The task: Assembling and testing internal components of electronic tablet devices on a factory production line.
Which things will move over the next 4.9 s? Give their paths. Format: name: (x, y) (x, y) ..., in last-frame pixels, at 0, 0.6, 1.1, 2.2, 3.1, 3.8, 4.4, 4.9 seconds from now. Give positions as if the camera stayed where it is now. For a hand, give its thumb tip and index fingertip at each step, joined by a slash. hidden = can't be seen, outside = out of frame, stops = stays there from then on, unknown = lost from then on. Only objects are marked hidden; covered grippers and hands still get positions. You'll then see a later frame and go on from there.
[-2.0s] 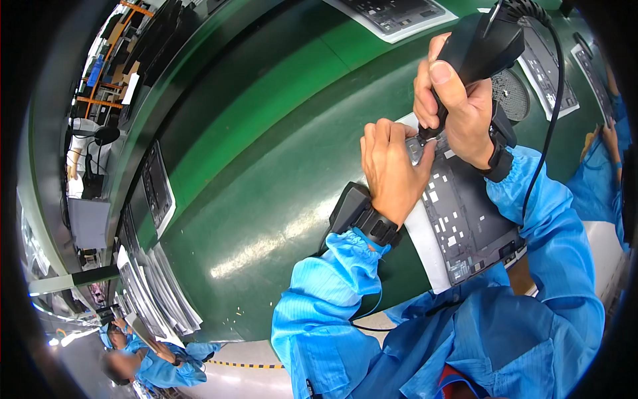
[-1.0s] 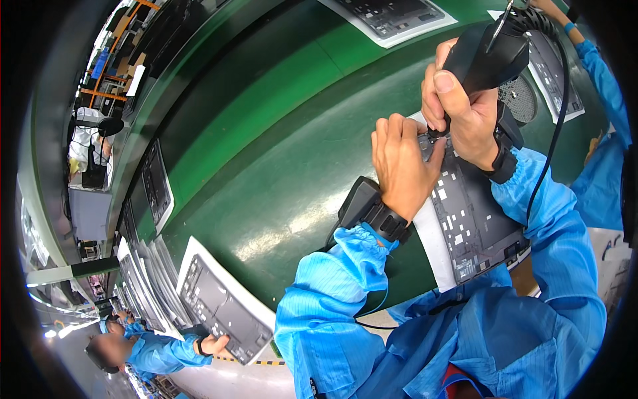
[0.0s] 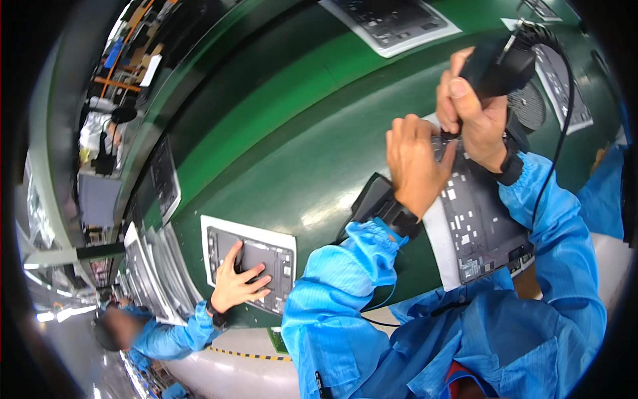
black corded electric screwdriver: (488, 74) (508, 47) (566, 37) (566, 37) (566, 37) (588, 76) (583, 73) (583, 73)
gray tablet chassis with white foam sheet: (478, 207) (478, 207) (478, 207) (245, 104) (230, 105) stops
gray tablet chassis with white foam sheet: (389, 17) (389, 17) (389, 17) (358, 19) (476, 179) (490, 201) stops
left hand: (449, 145)/(437, 131) (454, 142)/(443, 132) (409, 143)/(396, 129) (224, 112)/(222, 109) (435, 173)/(405, 125) (457, 142)/(456, 131) stops
right hand: (446, 77)/(445, 90) (486, 30)/(473, 26) (524, 167)/(530, 148) (392, 55)/(387, 47) (563, 189)/(589, 169) (575, 63)/(566, 57) (570, 60)/(560, 59) (569, 60)/(560, 58)

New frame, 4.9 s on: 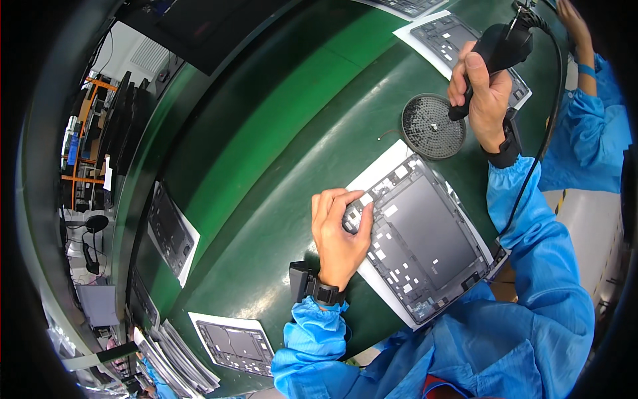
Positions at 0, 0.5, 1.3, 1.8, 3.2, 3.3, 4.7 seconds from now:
black corded electric screwdriver: (491, 60) (492, 61) (418, 132) (397, 128) (389, 139) (388, 139) (502, 69)
right hand: (468, 54)/(458, 55) (472, 55)/(458, 58) (378, 147)/(366, 135) (362, 135)/(355, 134) (353, 144)/(352, 151) (352, 146)/(351, 151) (477, 67)/(465, 71)

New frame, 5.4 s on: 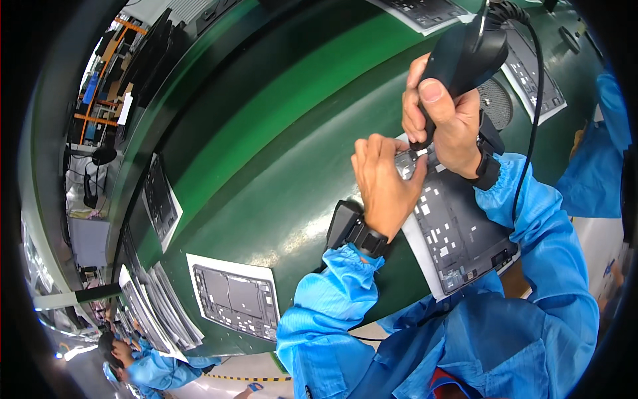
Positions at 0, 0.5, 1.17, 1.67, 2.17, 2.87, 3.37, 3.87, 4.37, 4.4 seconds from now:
black corded electric screwdriver: (459, 70) (433, 85) (416, 101) (419, 100) (421, 99) (521, 25) (512, 38) stops
gray tablet chassis with white foam sheet: (457, 217) (457, 217) (457, 217) (457, 217) (457, 217) (457, 217) (457, 207) (430, 195) (454, 195) (451, 197)
left hand: (419, 160)/(403, 149) (420, 160)/(403, 148) (421, 160)/(406, 148) (420, 160)/(406, 148) (421, 159)/(406, 149) (419, 169)/(410, 156) (409, 169)/(406, 155) (338, 190)/(336, 191) (413, 210)/(391, 178) (411, 208)/(391, 178)
right hand: (422, 80)/(408, 82) (412, 87)/(403, 97) (406, 98)/(404, 115) (406, 99)/(407, 112) (413, 101)/(408, 93) (513, 60)/(491, 30) (491, 267)/(491, 251) (473, 244)/(459, 234) (497, 242)/(490, 234) (494, 244)/(488, 236)

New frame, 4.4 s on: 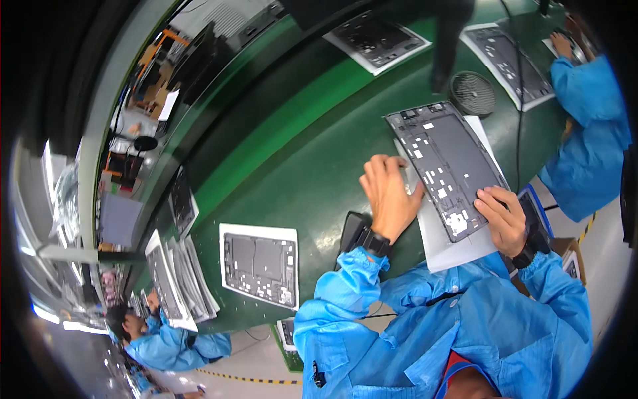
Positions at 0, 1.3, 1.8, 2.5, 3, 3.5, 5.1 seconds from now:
black corded electric screwdriver: (449, 30) (449, 30) (449, 30) (449, 30) (449, 30) (521, 50) (510, 45)
gray tablet chassis with white foam sheet: (448, 169) (282, 101) (264, 112) stops
gray tablet chassis with white foam sheet: (376, 40) (376, 40) (359, 46) (366, 46) (425, 144) (455, 172) (459, 184)
left hand: (418, 184)/(400, 156) (255, 108)/(238, 103) (342, 51)/(335, 56) (348, 54)/(349, 52) (413, 169)/(401, 151) (416, 177)/(394, 161) (417, 142)/(413, 132)
right hand: (490, 211)/(482, 201) (433, 64)/(424, 55) (395, 52)/(400, 41) (396, 33)/(407, 31) (472, 140)/(462, 137) (521, 76)/(493, 27) (497, 42)/(496, 51)

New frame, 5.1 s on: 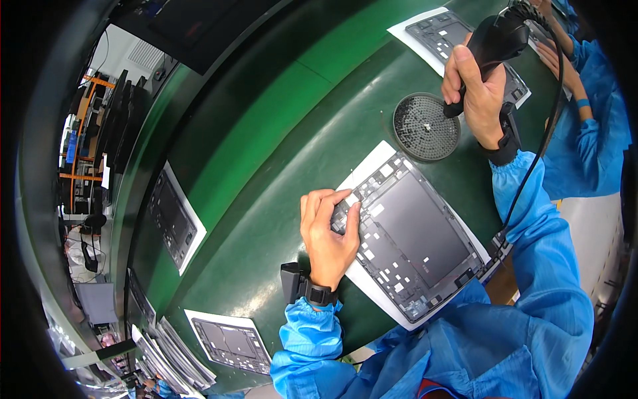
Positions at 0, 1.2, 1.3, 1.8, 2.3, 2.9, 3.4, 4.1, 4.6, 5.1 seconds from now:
black corded electric screwdriver: (486, 55) (372, 130) (374, 127) (373, 127) (368, 134) (361, 136) (365, 137) (398, 109) (496, 61) (492, 60)
left hand: (355, 205)/(348, 195) (360, 212)/(364, 198) (361, 213)/(365, 198) (362, 212)/(367, 196) (362, 211)/(367, 195) (363, 210)/(366, 195) (364, 208)/(367, 195) (361, 210)/(366, 194) (354, 218)/(364, 194) (353, 217)/(364, 194)
right hand: (459, 47)/(457, 59) (334, 143)/(348, 146) (333, 142)/(349, 146) (335, 141)/(351, 146) (327, 149)/(346, 152) (322, 151)/(336, 164) (326, 151)/(349, 157) (363, 112)/(368, 109) (467, 53)/(463, 64) (463, 56)/(456, 66)

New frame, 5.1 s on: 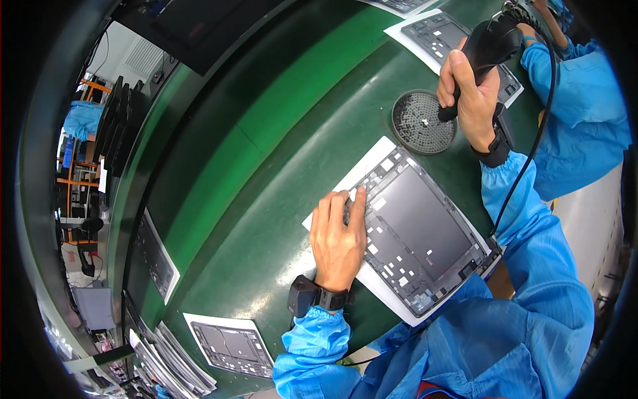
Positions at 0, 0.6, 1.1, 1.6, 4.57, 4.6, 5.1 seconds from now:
black corded electric screwdriver: (483, 55) (466, 78) (336, 143) (335, 147) (388, 72) stops
gray tablet chassis with white foam sheet: (414, 233) (414, 233) (414, 233) (414, 233) (404, 234) (404, 234) (377, 236)
left hand: (355, 214)/(365, 190) (358, 203)/(341, 192) (362, 200)/(341, 195) (361, 199)/(340, 194) (313, 211)/(306, 211) (312, 207)/(305, 207) (309, 207)/(278, 192)
right hand: (456, 53)/(450, 63) (425, 76)/(418, 72) (305, 158)/(320, 169) (305, 165)/(321, 163) (455, 225)/(457, 203) (455, 226)/(457, 204) (430, 219)/(428, 200)

